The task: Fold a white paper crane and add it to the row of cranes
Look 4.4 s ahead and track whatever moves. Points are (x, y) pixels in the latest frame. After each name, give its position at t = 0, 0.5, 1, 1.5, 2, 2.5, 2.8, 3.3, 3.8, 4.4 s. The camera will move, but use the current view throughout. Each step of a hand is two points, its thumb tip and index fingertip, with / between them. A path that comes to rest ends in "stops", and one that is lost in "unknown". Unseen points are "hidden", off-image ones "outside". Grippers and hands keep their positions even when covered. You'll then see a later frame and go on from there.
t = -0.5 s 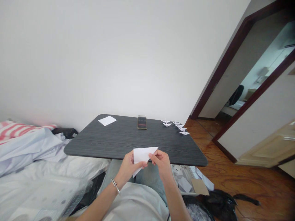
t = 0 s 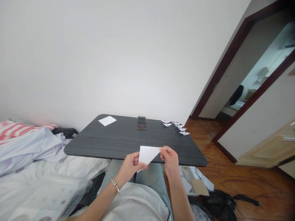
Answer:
white origami paper: (147, 154) (146, 153) (146, 153) (146, 154) (146, 152) (146, 153) (146, 153) (146, 154) (142, 150) (142, 153)
left hand: (149, 166)/(147, 157) (145, 158)/(146, 161) (146, 159)/(147, 163) (147, 161)/(147, 161) (146, 159)/(147, 159) (147, 160)/(147, 160) (147, 160)/(147, 160) (147, 160)/(148, 159) (143, 156)/(144, 155) (145, 159)/(145, 156)
right hand: (160, 148)/(163, 155) (145, 155)/(145, 157) (148, 153)/(151, 160) (154, 151)/(159, 159) (148, 153)/(150, 157) (154, 151)/(163, 160) (155, 151)/(164, 159) (156, 151)/(164, 160) (169, 146)/(168, 155) (145, 157)/(146, 161)

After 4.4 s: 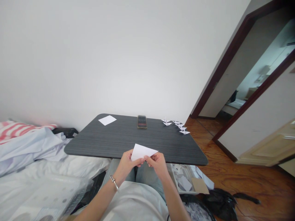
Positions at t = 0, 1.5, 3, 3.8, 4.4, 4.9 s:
white origami paper: (142, 152) (141, 152) (141, 152) (144, 150) (150, 146) (143, 150)
left hand: (145, 159)/(145, 155) (144, 159)/(143, 154) (145, 158)/(144, 155) (144, 159)/(141, 152) (140, 155)/(138, 148) (140, 153)/(141, 149)
right hand: (145, 156)/(146, 161) (157, 150)/(156, 154) (144, 157)/(144, 161) (154, 151)/(155, 156) (160, 148)/(160, 153) (153, 152)/(155, 157)

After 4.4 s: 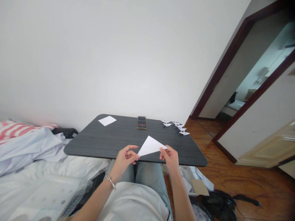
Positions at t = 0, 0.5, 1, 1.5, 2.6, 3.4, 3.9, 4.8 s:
white origami paper: (150, 146) (144, 151) (141, 152) (141, 153) (142, 153) (141, 154) (143, 151) (142, 150)
left hand: (140, 155)/(138, 148) (141, 154)/(142, 150) (143, 156)/(142, 152) (144, 157)/(141, 151) (144, 157)/(141, 150) (143, 158)/(139, 151) (137, 148)/(140, 149) (141, 154)/(139, 149)
right hand: (160, 148)/(161, 153) (154, 152)/(155, 157) (144, 156)/(145, 161) (150, 153)/(152, 158) (143, 160)/(144, 164) (157, 152)/(158, 155) (156, 150)/(157, 154) (159, 146)/(156, 145)

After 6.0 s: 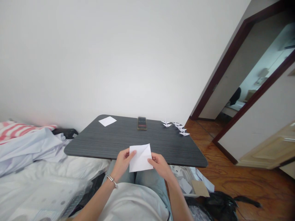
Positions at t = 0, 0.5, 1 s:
right hand: (147, 160)/(144, 161) (151, 154)/(151, 152) (154, 159)/(146, 156)

